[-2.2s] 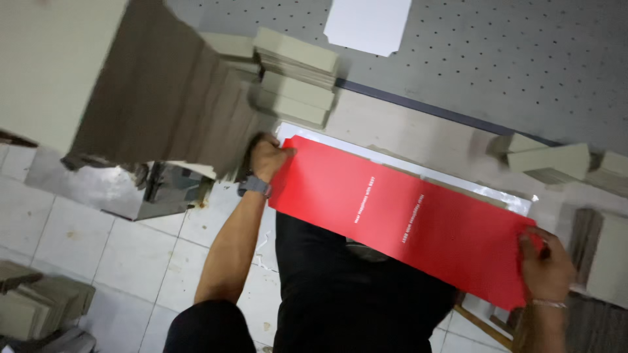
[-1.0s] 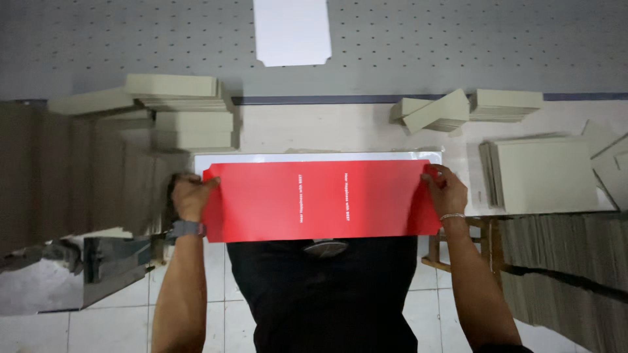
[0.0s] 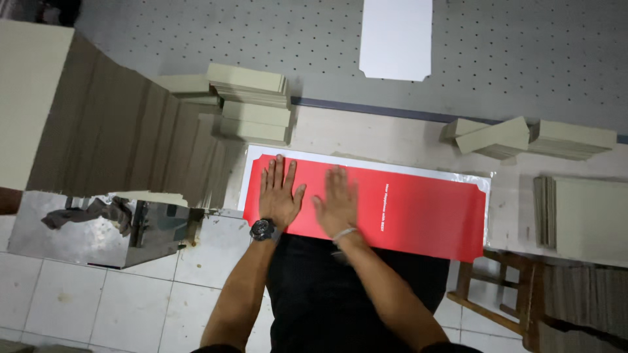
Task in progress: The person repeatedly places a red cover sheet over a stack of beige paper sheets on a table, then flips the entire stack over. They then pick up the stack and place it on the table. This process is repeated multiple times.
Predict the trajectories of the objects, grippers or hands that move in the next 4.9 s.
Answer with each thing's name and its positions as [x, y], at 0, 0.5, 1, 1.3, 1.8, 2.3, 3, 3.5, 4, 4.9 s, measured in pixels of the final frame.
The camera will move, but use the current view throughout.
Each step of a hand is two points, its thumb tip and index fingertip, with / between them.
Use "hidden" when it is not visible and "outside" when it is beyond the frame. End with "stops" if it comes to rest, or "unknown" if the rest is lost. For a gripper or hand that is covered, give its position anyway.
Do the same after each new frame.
red cover sheet with white back: [365, 208] [363, 209] [352, 206] [351, 202] [358, 218] [360, 213] [395, 145] [524, 61] stops
stack of narrow cardboard strips: [488, 137] [488, 137] [488, 137] [488, 137] [488, 137] [488, 137] [488, 137] [488, 137] [479, 137] [421, 130]
left hand: [305, 184]/[294, 161] [307, 184]/[295, 161] [305, 185]/[294, 161] [305, 185]/[295, 161] [305, 195]/[295, 167] [267, 223]/[281, 198] [257, 124]/[247, 112] outside [402, 135]/[402, 109] [404, 133]/[397, 114]
right hand: [313, 195]/[328, 171] [429, 202]/[460, 186] [337, 193]/[358, 171] [336, 193]/[356, 170] [357, 207]/[381, 180] [466, 247]/[452, 225] [556, 162]/[570, 150] [524, 30]/[550, 27] [489, 154]/[494, 123] [441, 138]/[441, 117]

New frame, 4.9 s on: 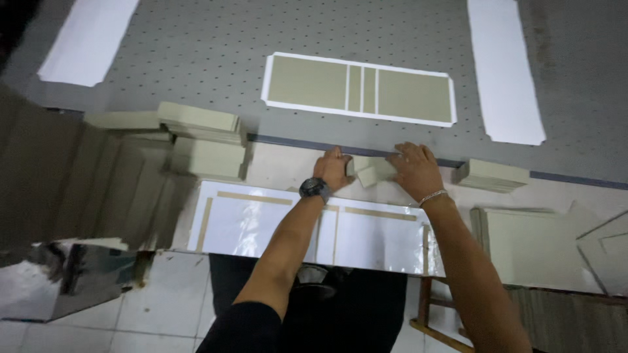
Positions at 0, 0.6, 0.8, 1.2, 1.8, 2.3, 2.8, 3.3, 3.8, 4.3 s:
stack of narrow cardboard strips: [373, 170] [387, 170] [373, 168] stops
narrow cardboard strip: hidden [441, 194] [440, 214] [405, 229] [336, 243] [332, 249] [332, 242] stops
narrow cardboard strip: hidden [396, 158] [397, 154] [392, 157] [311, 237] [309, 247] [314, 241] [315, 230] [311, 236] [311, 236]
left hand: [357, 172]/[350, 155] [395, 190]/[382, 161] [391, 168]/[387, 160] [384, 178]/[374, 160] [319, 257]/[314, 236] [313, 293]/[308, 240] [315, 283]/[311, 231] [338, 276]/[331, 222] [497, 291]/[512, 258] [516, 275]/[528, 262]
right hand: [391, 177]/[390, 158] [428, 214]/[449, 209] [423, 229]/[439, 229] [395, 239]/[414, 236] [327, 256]/[338, 241] [323, 256]/[337, 233] [321, 247]/[331, 225] [357, 243]/[372, 220] [535, 307]/[572, 299] [536, 289]/[560, 276]

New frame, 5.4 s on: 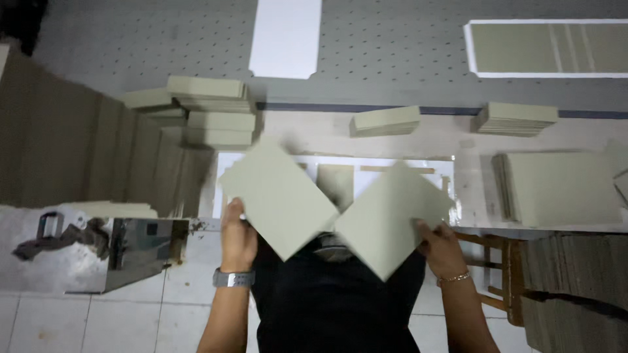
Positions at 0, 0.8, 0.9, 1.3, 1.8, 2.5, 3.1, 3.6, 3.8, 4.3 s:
red cover sheet with white back: [286, 37] [286, 37] [286, 37] [286, 37] [286, 37] [286, 37] [286, 37] [286, 37] outside outside
beige cardboard panel: [279, 198] [267, 197] [267, 197] [268, 198] [269, 197] [265, 192] [270, 192] [268, 202] stops
beige cardboard panel: [394, 220] [398, 200] [397, 199] [394, 198] [394, 198] [398, 198] [400, 199] [400, 211] stops
left hand: [238, 195]/[245, 193] [246, 217]/[246, 228] [246, 217]/[247, 228] [247, 220]/[249, 233] [252, 219]/[255, 229] [304, 197]/[301, 185] [311, 179]/[308, 171] stops
right hand: [400, 215]/[402, 208] [404, 211]/[405, 221] [403, 210]/[401, 218] [384, 230]/[391, 225] [301, 205]/[310, 180] [371, 195]/[385, 172] [373, 188]/[390, 166] [426, 86]/[441, 50] [407, 85]/[410, 58] [458, 34]/[457, 15]

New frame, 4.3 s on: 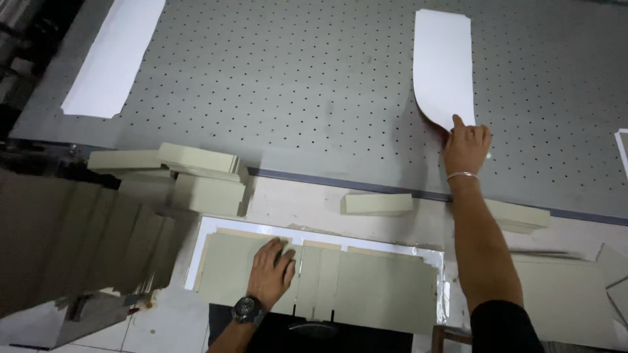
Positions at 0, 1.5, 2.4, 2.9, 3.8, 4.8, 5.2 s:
red cover sheet with white back: [444, 71] [356, 288] [310, 311] [315, 299] [322, 284] stops
left hand: [293, 262]/[292, 252] [213, 243]/[201, 229] [222, 243]/[208, 241] [223, 241]/[210, 240] [224, 241]/[207, 237] [264, 263]/[256, 237] [266, 262]/[259, 235]

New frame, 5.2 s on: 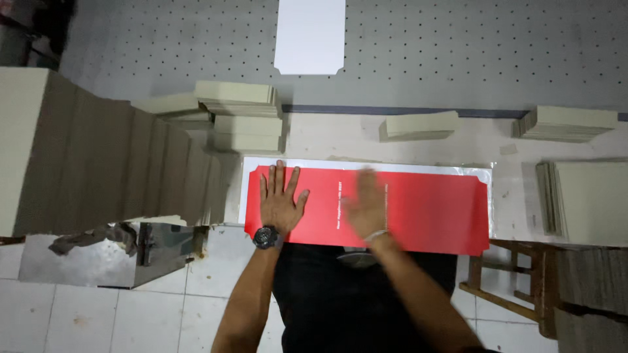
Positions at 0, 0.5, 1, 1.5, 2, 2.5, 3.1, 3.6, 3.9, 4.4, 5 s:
red cover sheet with white back: [367, 209] [362, 209] [359, 207] [362, 208] [363, 211] [366, 198] [356, 66] outside [393, 76] stops
narrow cardboard strip: hidden hidden hidden hidden hidden hidden [368, 70] outside [402, 77] stops
narrow cardboard strip: hidden hidden hidden hidden hidden hidden [339, 62] outside [384, 76] stops
beige cardboard panel: hidden hidden hidden hidden hidden hidden [247, 37] outside [327, 73] stops
beige cardboard panel: hidden hidden hidden hidden hidden hidden [460, 90] outside [462, 82] stops
left hand: [309, 193]/[298, 168] [308, 194]/[297, 169] [308, 192]/[297, 169] [299, 245]/[294, 210] [273, 239]/[288, 217] [251, 212]/[259, 199] [211, 1]/outside outside outside [349, 97]/[350, 83] [377, 130]/[378, 120]
right hand: [344, 200]/[362, 173] [399, 199]/[424, 180] [336, 196]/[356, 174] [418, 254]/[446, 218] [466, 243]/[460, 228] [510, 226]/[503, 209] [543, 71]/[551, 67] outside [446, 39]/[467, 53] [428, 129]/[431, 108] [425, 133]/[425, 114]

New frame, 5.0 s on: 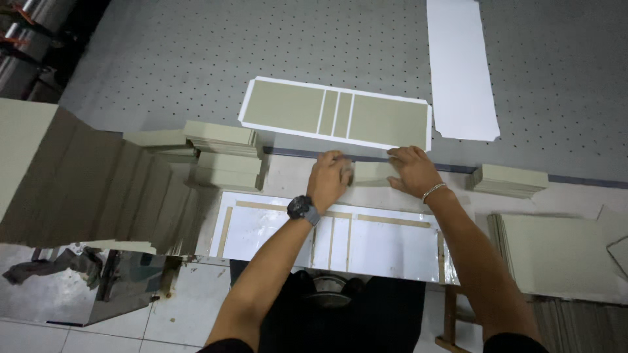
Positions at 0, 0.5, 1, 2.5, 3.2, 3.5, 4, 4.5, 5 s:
narrow cardboard strip: hidden [342, 227] [322, 249] [325, 242] stops
beige cardboard panel: [557, 257] [557, 257] [557, 257] [557, 257] [588, 257] outside [517, 282] [399, 262] [396, 255]
beige cardboard panel: hidden hidden hidden hidden [541, 242] [558, 254] [413, 218] [267, 246] [266, 249]
left hand: [347, 172]/[348, 163] [346, 232]/[345, 230] [322, 246]/[313, 252] [463, 286]/[477, 254] [532, 295]/[527, 260] [518, 280]/[528, 262] [377, 230]/[395, 220] [235, 266]/[256, 259] [247, 272]/[258, 252]
right hand: [390, 178]/[390, 161] [354, 243]/[350, 236] [334, 261]/[350, 263] [520, 302]/[549, 281] [613, 309]/outside outside [493, 307]/[499, 295] [376, 286]/[362, 272] [369, 277]/[356, 262]

